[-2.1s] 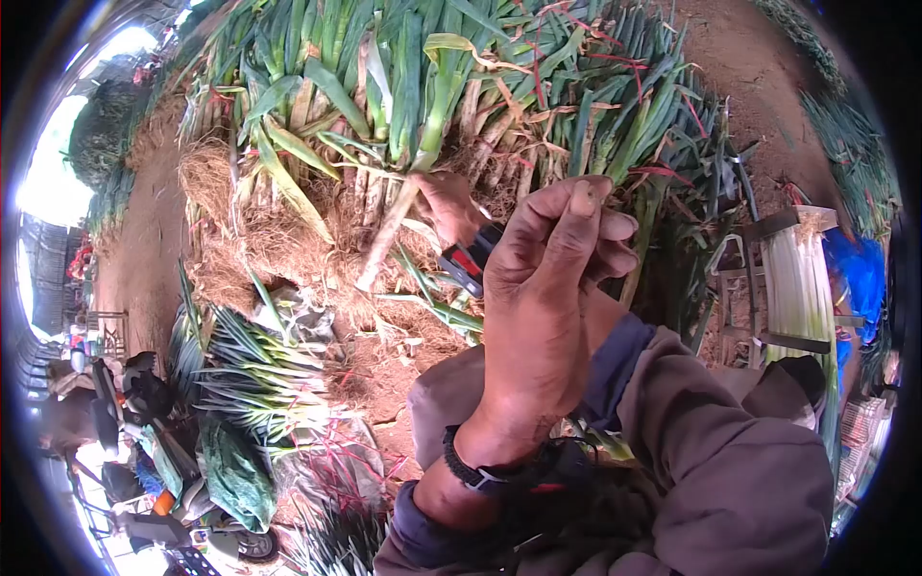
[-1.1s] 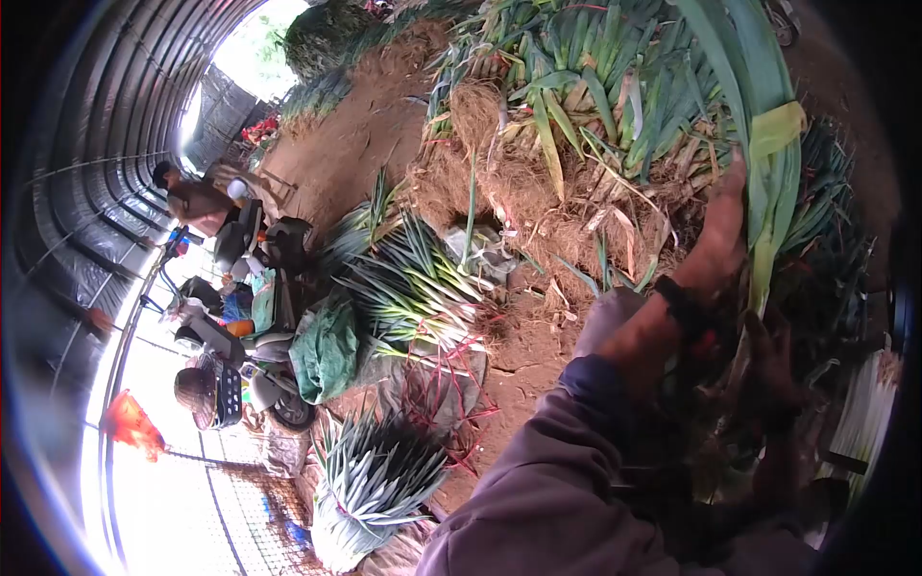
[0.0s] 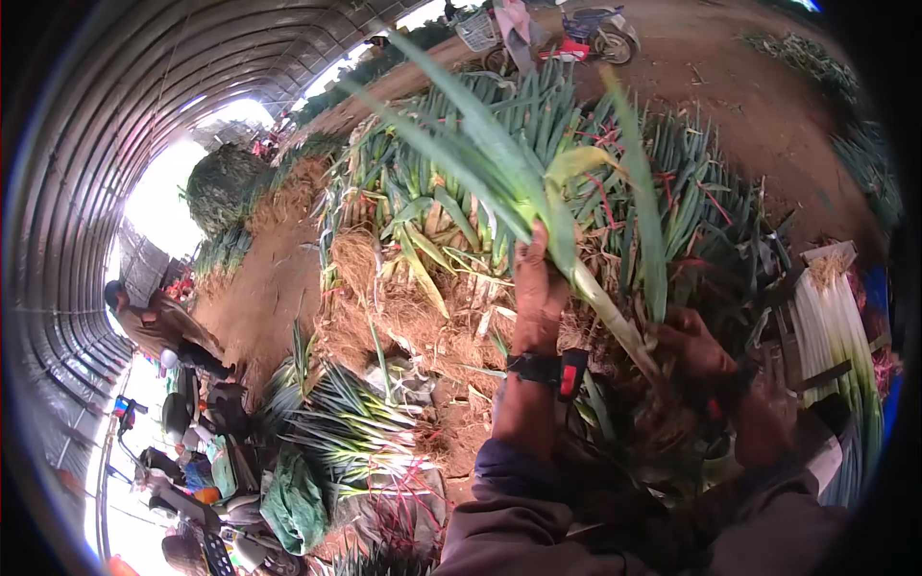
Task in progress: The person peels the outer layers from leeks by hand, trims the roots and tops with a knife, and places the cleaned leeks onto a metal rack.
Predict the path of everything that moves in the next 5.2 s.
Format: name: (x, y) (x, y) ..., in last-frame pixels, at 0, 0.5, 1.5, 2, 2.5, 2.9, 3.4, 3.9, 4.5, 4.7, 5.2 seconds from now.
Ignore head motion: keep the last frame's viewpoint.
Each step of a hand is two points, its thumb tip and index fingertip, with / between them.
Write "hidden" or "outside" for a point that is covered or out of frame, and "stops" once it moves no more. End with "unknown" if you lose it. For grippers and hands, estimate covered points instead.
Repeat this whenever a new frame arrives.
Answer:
leek with a yellowed outer leaf: (555, 248) (566, 258) (567, 263) (528, 264) (462, 264) (497, 280) (507, 281) (486, 259) (485, 254) (485, 260) (553, 236)
left hand: (538, 225)/(541, 215) (567, 230)/(554, 215) (562, 245)/(543, 230) (510, 241)/(511, 236) (433, 260)/(454, 245) (473, 271)/(492, 268) (493, 266)/(503, 265) (438, 245)/(472, 239) (438, 241)/(471, 233) (446, 245)/(472, 241) (510, 219)/(534, 210)
right hand: (654, 328)/(649, 327) (679, 331)/(680, 331) (664, 431)/(670, 422) (661, 368)/(666, 347) (653, 371)/(639, 347) (669, 414)/(670, 416) (701, 456)/(701, 455) (730, 335)/(725, 317) (724, 316)/(716, 315) (801, 294)/(795, 287) (629, 339)/(626, 334)

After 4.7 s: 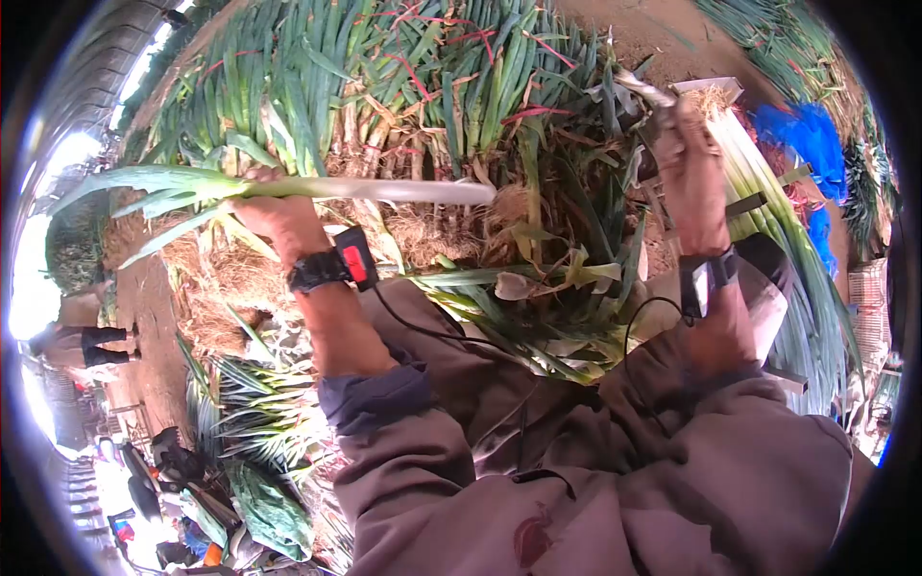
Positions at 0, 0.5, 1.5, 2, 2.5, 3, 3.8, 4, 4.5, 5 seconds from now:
leek with a yellowed outer leaf: (267, 187) (317, 126) (362, 104) (282, 157) (277, 158) (313, 128) (261, 176) (269, 169) (609, 61) (873, 180)
left hand: (221, 192)/(245, 174) (255, 131)/(288, 107) (340, 84)/(345, 85) (274, 152)/(281, 144) (264, 152)/(274, 146) (301, 112)/(301, 113) (238, 161)/(247, 155) (237, 164)/(251, 153) (478, 60)/(510, 57) (531, 70)/(547, 73)
right hand: (687, 115)/(675, 107) (453, 214)/(451, 210) (388, 101)/(399, 96) (517, 257)/(520, 255) (452, 203)/(438, 164) (447, 186)/(441, 167) (589, 317)/(585, 309) (524, 284)/(522, 280) (623, 49)/(605, 60) (869, 188)/(870, 174)

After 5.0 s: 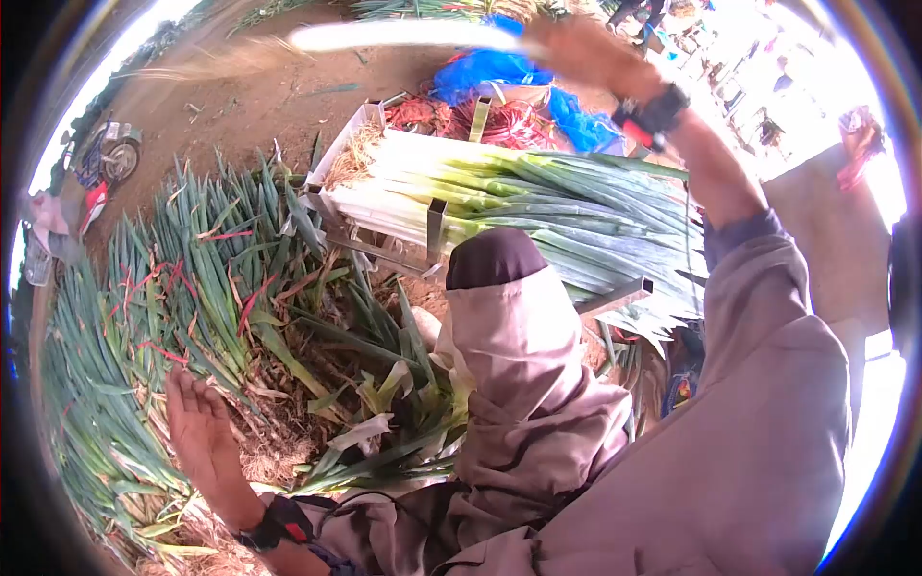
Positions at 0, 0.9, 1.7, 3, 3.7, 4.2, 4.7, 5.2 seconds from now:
leek with a yellowed outer leaf: (533, 40) (476, 178) hidden hidden hidden hidden hidden hidden
leek with a bent leaf: hidden hidden hidden (160, 456) (174, 431) (156, 461) (152, 488) (155, 488)
left hand: (165, 387)/(177, 364) (164, 389)/(170, 377) (185, 466)/(189, 452) (163, 470)/(166, 462) (158, 434)/(157, 415) (130, 473)/(131, 445) (131, 490)/(125, 467) (144, 484)/(143, 470)
right hand: (535, 53)/(525, 38) (476, 174)/(476, 165) (187, 444)/(193, 436) (232, 488)/(236, 476) (188, 427)/(185, 413) (166, 457)/(149, 430) (158, 488)/(146, 474) (176, 469)/(178, 466)

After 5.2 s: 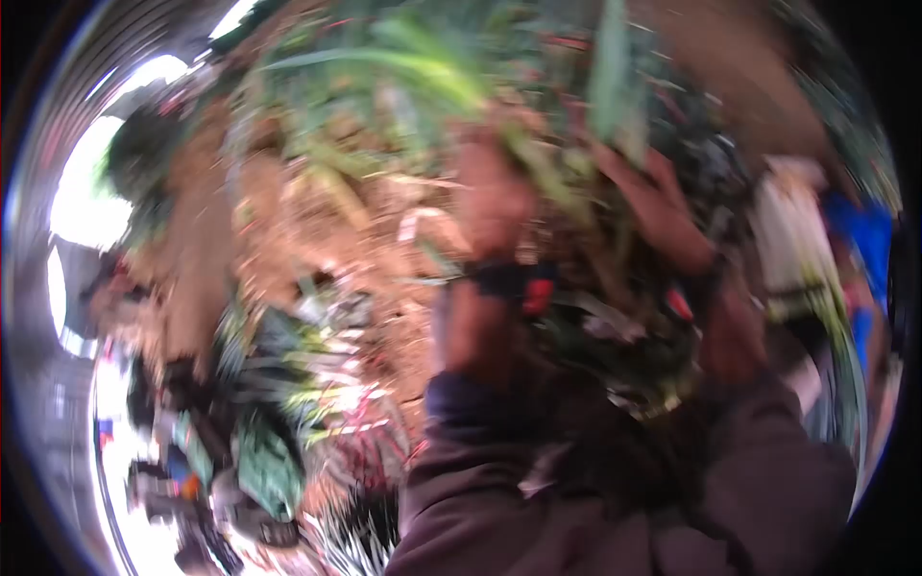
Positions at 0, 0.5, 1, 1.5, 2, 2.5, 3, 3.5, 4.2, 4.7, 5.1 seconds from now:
leek with a bent leaf: (497, 130) (475, 127) (539, 137) (523, 125) (522, 132) (424, 118) (389, 145) (368, 165) (400, 182) (434, 152) (554, 115)
left hand: (503, 114)/(506, 108) (466, 99)/(455, 93) (553, 113)/(522, 95) (494, 97)/(506, 80) (497, 100)/(502, 84) (419, 109)/(393, 101) (383, 133)/(377, 130) (345, 156)/(356, 146) (400, 179)/(402, 180) (406, 139)/(436, 128) (542, 106)/(575, 98)
right hand: (606, 158)/(590, 157) (634, 371)/(634, 363) (569, 199)/(568, 158) (548, 156)/(538, 133) (549, 164)/(546, 151) (596, 214)/(588, 207) (614, 320)/(615, 308) (570, 275)/(575, 264) (680, 369)/(688, 366) (606, 256)/(597, 234) (599, 102)/(586, 97)

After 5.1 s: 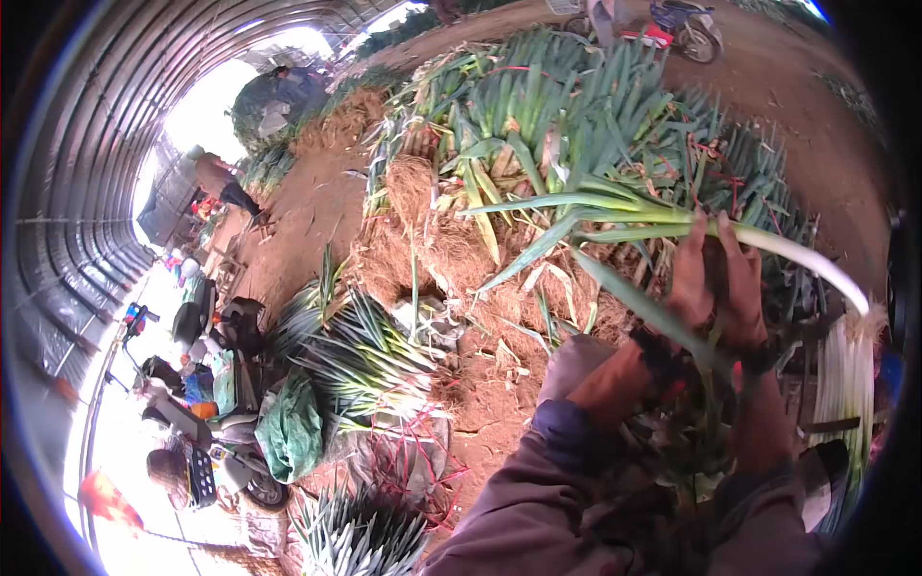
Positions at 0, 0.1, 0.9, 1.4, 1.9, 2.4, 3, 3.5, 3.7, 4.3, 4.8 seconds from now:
leek with a bent leaf: (699, 225) (758, 223) hidden hidden hidden hidden hidden hidden hidden hidden hidden
thick leek with broad leaves: hidden hidden (729, 304) (729, 304) (729, 304) (729, 304) (729, 304) (729, 304) (729, 304) (725, 310) (729, 333)
left hand: (692, 215)/(716, 215) (698, 219)/(718, 216) (768, 267)/(770, 274) (781, 293)/(779, 298) (794, 308)/(789, 313) (793, 304)/(789, 309) (790, 297)/(789, 303) (725, 220)/(728, 225) (702, 223)/(706, 228) (671, 224)/(675, 223) (672, 216)/(676, 215)
right hand: (733, 224)/(724, 217) (776, 221)/(766, 216) unknown

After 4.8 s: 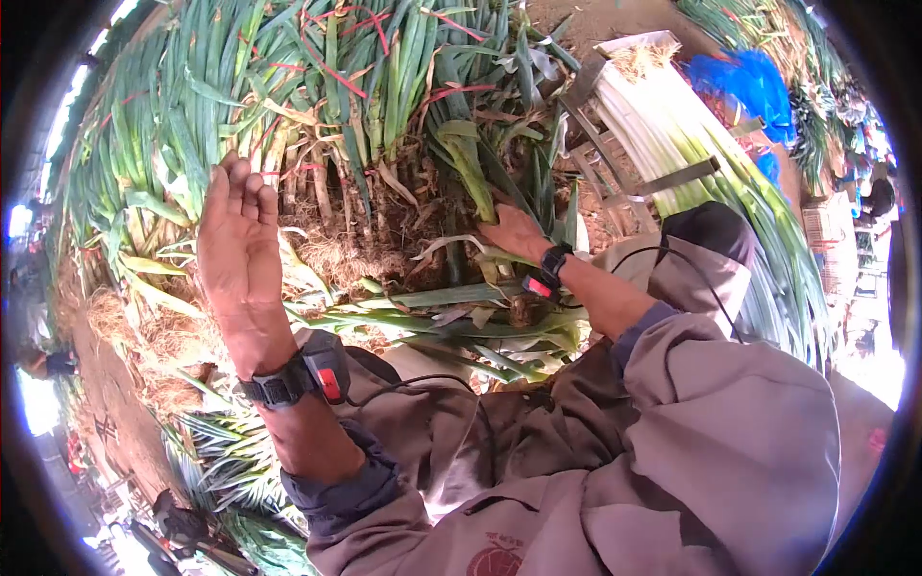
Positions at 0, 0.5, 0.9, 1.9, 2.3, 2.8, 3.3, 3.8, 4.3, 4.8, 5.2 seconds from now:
thick leek with broad leaves: (467, 166) (548, 108) (704, 16) (214, 177) (277, 174) (287, 159) (255, 173) (218, 172) (283, 148) (354, 152) (230, 143)
left hand: (216, 176)/(234, 157) (291, 128)/(308, 117) (320, 109)/(341, 101) (144, 198)/(156, 187) (217, 181)/(221, 177) (179, 184)/(209, 159) (200, 186)/(227, 151) (179, 171)/(179, 161) (253, 131)/(245, 116) (279, 135)/(290, 110) (183, 155)/(185, 142)
right hand: (479, 223)/(496, 218) (569, 145)/(571, 155) (723, 69)/(695, 30) (379, 232)/(384, 223) (509, 297)/(499, 288) (272, 194)/(260, 175) (240, 220)/(239, 198) (403, 267)/(402, 251) (331, 215)/(311, 163) (340, 174)/(343, 152) (366, 182)/(359, 182)

